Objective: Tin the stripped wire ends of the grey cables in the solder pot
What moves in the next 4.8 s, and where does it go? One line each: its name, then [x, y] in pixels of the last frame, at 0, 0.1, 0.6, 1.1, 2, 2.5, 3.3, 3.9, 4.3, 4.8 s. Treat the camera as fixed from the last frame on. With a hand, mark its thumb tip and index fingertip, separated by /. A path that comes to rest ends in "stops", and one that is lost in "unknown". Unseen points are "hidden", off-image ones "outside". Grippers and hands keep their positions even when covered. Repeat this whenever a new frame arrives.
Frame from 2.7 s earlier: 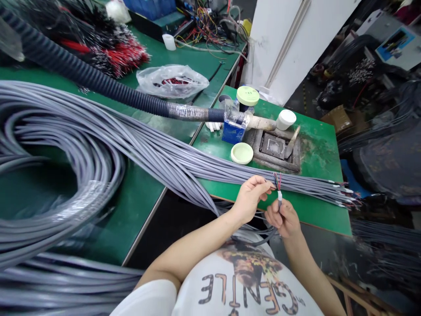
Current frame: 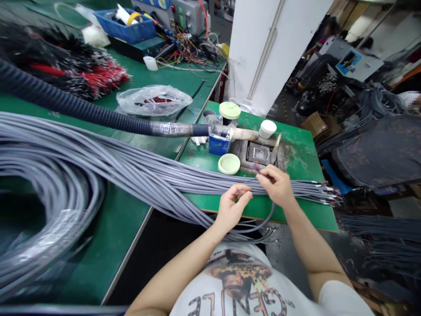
grey cable with stripped wire ends: [272, 209] [274, 198] [265, 188] [272, 182] [280, 184] [280, 181] [263, 191] [280, 181] stops
right hand: [258, 176]/[259, 182] [256, 164]/[257, 170] [238, 158]/[237, 161] [252, 150]/[252, 153] [269, 154]/[268, 155] [266, 151]/[266, 155] [237, 160]/[237, 162] [270, 150]/[269, 153] stops

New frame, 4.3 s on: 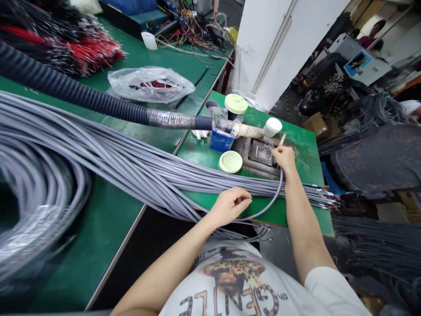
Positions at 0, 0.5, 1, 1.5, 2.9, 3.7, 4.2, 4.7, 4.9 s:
grey cable with stripped wire ends: [281, 183] [280, 183] [282, 183] [264, 225] [255, 226] [251, 219] [251, 211] stops
left hand: [250, 201]/[251, 202] [249, 200]/[251, 203] [250, 201]/[251, 203] [252, 187]/[249, 184] [257, 211]/[258, 212] [237, 188]/[242, 194] [247, 195]/[248, 193] [251, 201]/[249, 200] [251, 200]/[248, 201]
right hand: [275, 151]/[273, 154] [273, 152]/[271, 155] [275, 151]/[274, 156] [253, 182]/[250, 187] [251, 195]/[250, 196] [247, 208]/[237, 203] [260, 193]/[252, 190] [245, 188]/[245, 189] [245, 187]/[246, 193]

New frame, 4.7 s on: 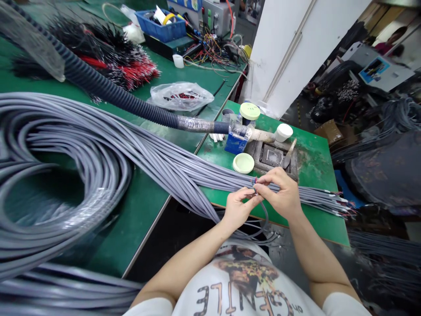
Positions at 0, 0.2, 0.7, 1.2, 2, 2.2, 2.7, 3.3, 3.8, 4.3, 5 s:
grey cable with stripped wire ends: [264, 209] [265, 209] [262, 206] [304, 188] [294, 169] [293, 169] [300, 167] [311, 158] [306, 162] [303, 201] [274, 210]
left hand: [263, 198]/[260, 197] [263, 197]/[260, 199] [255, 188]/[258, 189] [256, 203]/[265, 190] [272, 217]/[275, 218] [272, 217]/[275, 218] [272, 217]/[275, 218] [272, 217]/[276, 217] [272, 217]/[277, 217] [267, 209]/[277, 203] [272, 205]/[270, 205]
right hand: [257, 184]/[258, 185] [258, 183]/[259, 189] [275, 181]/[270, 176] [277, 170]/[271, 162] [258, 148]/[255, 148] [256, 149]/[254, 149] [263, 146]/[260, 146] [291, 143]/[288, 145] [286, 146]/[284, 147] [285, 189]/[285, 179] [271, 212]/[268, 208]

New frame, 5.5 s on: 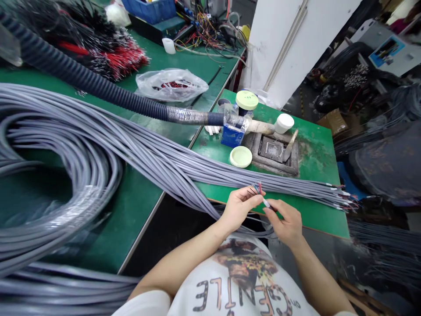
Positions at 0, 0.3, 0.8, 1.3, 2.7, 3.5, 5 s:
grey cable with stripped wire ends: [268, 205] [268, 206] [267, 208] [296, 243] hidden hidden hidden
left hand: [263, 197]/[263, 195] [263, 196]/[263, 197] [263, 195]/[262, 198] [267, 196]/[269, 191] [279, 210]/[276, 207] [276, 193]/[274, 191] [260, 180]/[261, 182]
right hand: [266, 210]/[263, 206] [265, 211]/[263, 206] [266, 212]/[263, 208] [303, 252]/[313, 264] [274, 223]/[270, 228] [282, 206]/[276, 216] [266, 181]/[267, 185]

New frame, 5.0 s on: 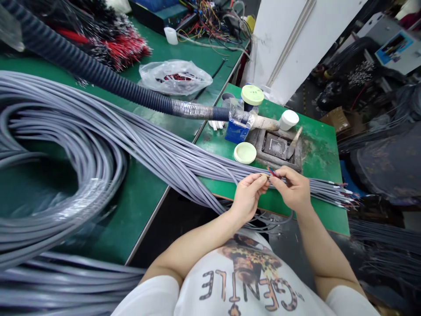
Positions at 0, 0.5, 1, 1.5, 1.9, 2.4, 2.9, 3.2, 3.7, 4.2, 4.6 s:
grey cable with stripped wire ends: [291, 211] [287, 192] [285, 189] [299, 180] [299, 181] [300, 181] [286, 186] [288, 186] [301, 178] [302, 178] [294, 209]
left hand: [266, 177]/[267, 179] [266, 192]/[271, 189] [265, 194]/[270, 190] [264, 195]/[270, 191] [265, 194]/[267, 191] [265, 194]/[268, 191] [265, 194]/[267, 191] [266, 194]/[268, 190] [265, 194]/[268, 191] [265, 194]/[268, 191] [270, 178]/[272, 172]
right hand: [272, 178]/[273, 182] [254, 150]/[257, 154] [252, 149]/[253, 152] [280, 144]/[281, 144] [281, 145]/[282, 146] [275, 143]/[277, 147] [252, 149]/[252, 151] [258, 145]/[259, 147] [281, 143]/[284, 144] [281, 143]/[284, 146] [276, 165]/[279, 170]

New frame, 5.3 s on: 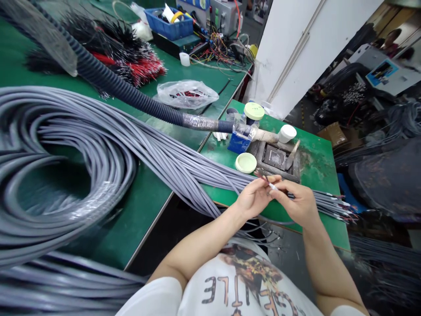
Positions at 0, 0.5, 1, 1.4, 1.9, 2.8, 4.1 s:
grey cable with stripped wire ends: [278, 191] [290, 206] [285, 218] [282, 214] [271, 206] [307, 164] [300, 186]
left hand: [267, 178]/[276, 183] [275, 186]/[282, 188] [282, 203]/[286, 208] [278, 198]/[279, 198] [262, 186]/[267, 185] [261, 196]/[265, 193] [259, 175]/[257, 177]
right hand: [272, 192]/[271, 193] [286, 192]/[284, 183] [278, 190]/[275, 190] [273, 182]/[273, 185] [276, 196]/[270, 188] [277, 150]/[271, 151] [271, 170]/[267, 170]

